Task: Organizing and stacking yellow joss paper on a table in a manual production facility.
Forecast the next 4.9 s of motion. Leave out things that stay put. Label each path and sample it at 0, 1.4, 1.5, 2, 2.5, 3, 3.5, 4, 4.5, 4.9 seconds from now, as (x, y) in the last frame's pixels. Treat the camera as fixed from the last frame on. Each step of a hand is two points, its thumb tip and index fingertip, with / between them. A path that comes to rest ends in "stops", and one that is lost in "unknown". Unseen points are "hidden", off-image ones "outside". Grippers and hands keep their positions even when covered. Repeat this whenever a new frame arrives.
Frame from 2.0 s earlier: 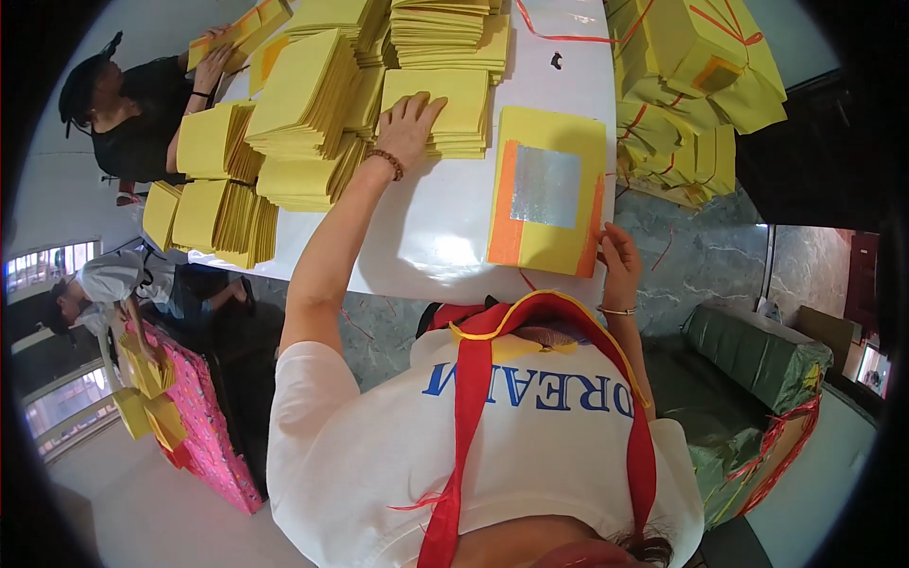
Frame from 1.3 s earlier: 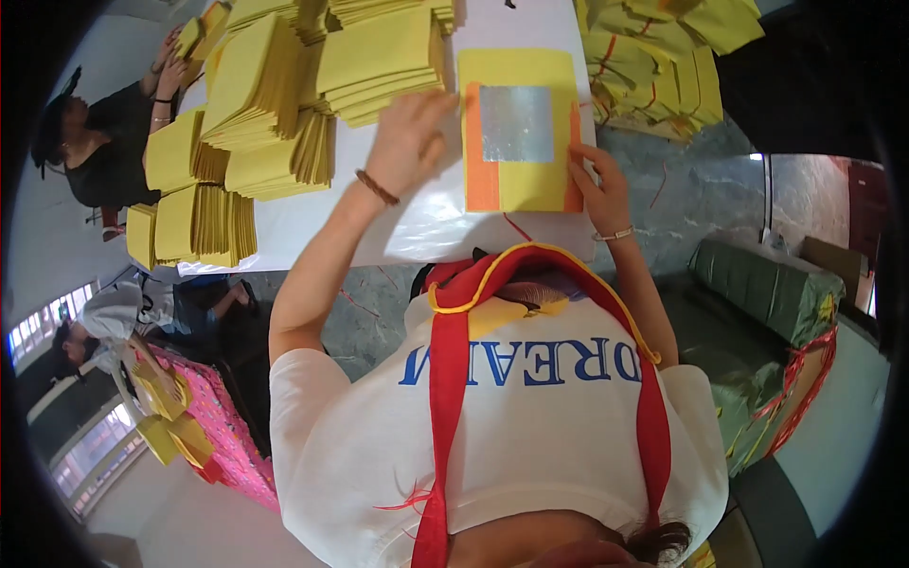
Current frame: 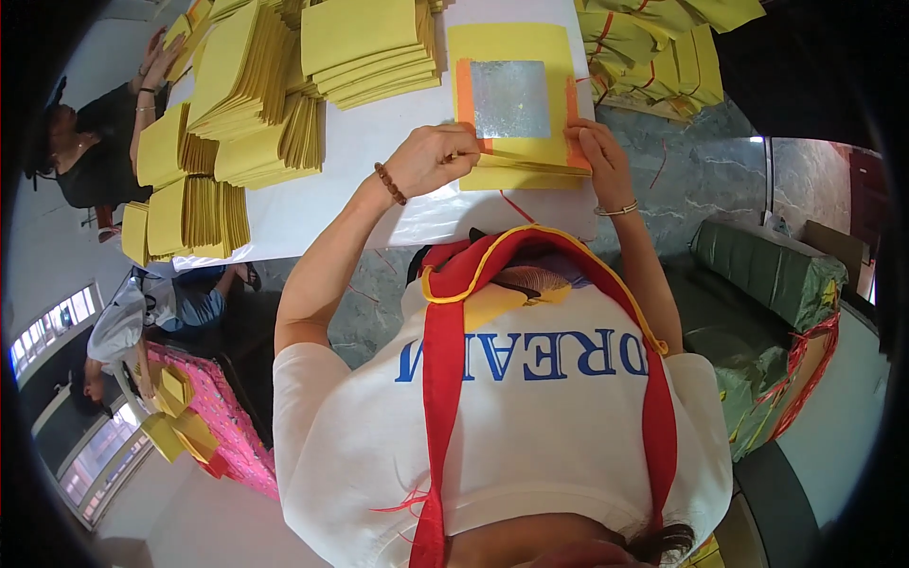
bunch of yellow joss paper sheets: (517, 102) (512, 138) (512, 135) (511, 116) (511, 115) (512, 114) (510, 116) (406, 131) (386, 137) (385, 137)
left hand: (469, 159)/(471, 157) (461, 177)/(476, 161) (463, 176)/(475, 160) (464, 132)/(464, 126) (452, 123)/(431, 85) (533, 154)/(536, 112) (520, 158)/(534, 117) (403, 157)/(415, 117) (407, 169)/(398, 134) (407, 159)/(399, 132)
right hand: (582, 133)/(569, 132) (564, 192)/(559, 173) (563, 191)/(558, 172) (557, 134)/(565, 105) (556, 135)/(560, 107) (555, 149)/(573, 110) (541, 172)/(551, 130) (546, 172)/(563, 123) (548, 176)/(557, 132) (553, 170)/(557, 132)

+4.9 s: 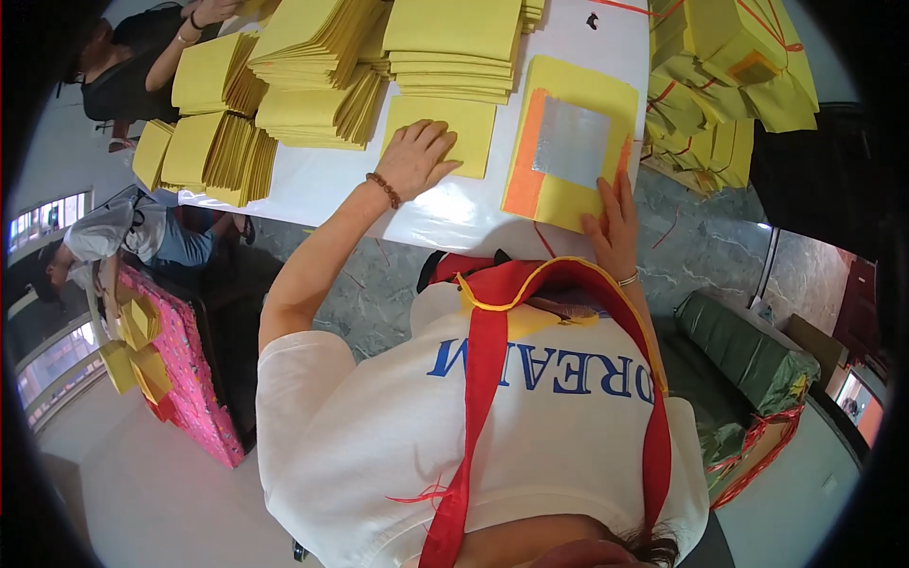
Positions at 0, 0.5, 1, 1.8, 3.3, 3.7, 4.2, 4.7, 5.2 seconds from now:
bunch of yellow joss paper sheets: (571, 145) (571, 145) (569, 147) (571, 137) (570, 141) (562, 183) (565, 156) stops
left hand: (452, 164)/(452, 135) (523, 228)/(537, 201) (525, 210)/(539, 193) (528, 173)/(523, 176) (516, 172)/(544, 145) (510, 210)/(526, 190) (523, 146)/(514, 151) (522, 143)/(509, 136) (576, 183)/(586, 147)
right hand: (586, 216)/(601, 182) (599, 207)/(605, 183) (618, 198)/(605, 181) (592, 209)/(606, 182) (604, 196)/(607, 179) (592, 236)/(589, 217) (598, 190)/(611, 164) (597, 177)/(610, 153) (598, 186)/(613, 160)

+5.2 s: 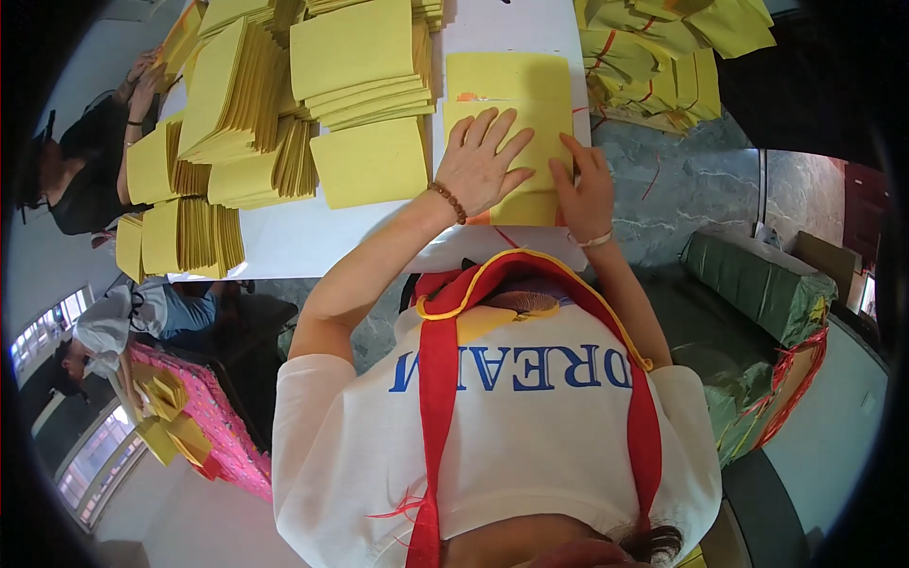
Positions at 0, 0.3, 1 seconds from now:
bunch of yellow joss paper sheets: (507, 145) (507, 146) (372, 164)
left hand: (527, 172)/(527, 131) (525, 189)/(529, 140) (378, 190)/(389, 153)
right hand: (551, 168)/(561, 136) (535, 195)/(553, 151) (565, 203)/(583, 153)

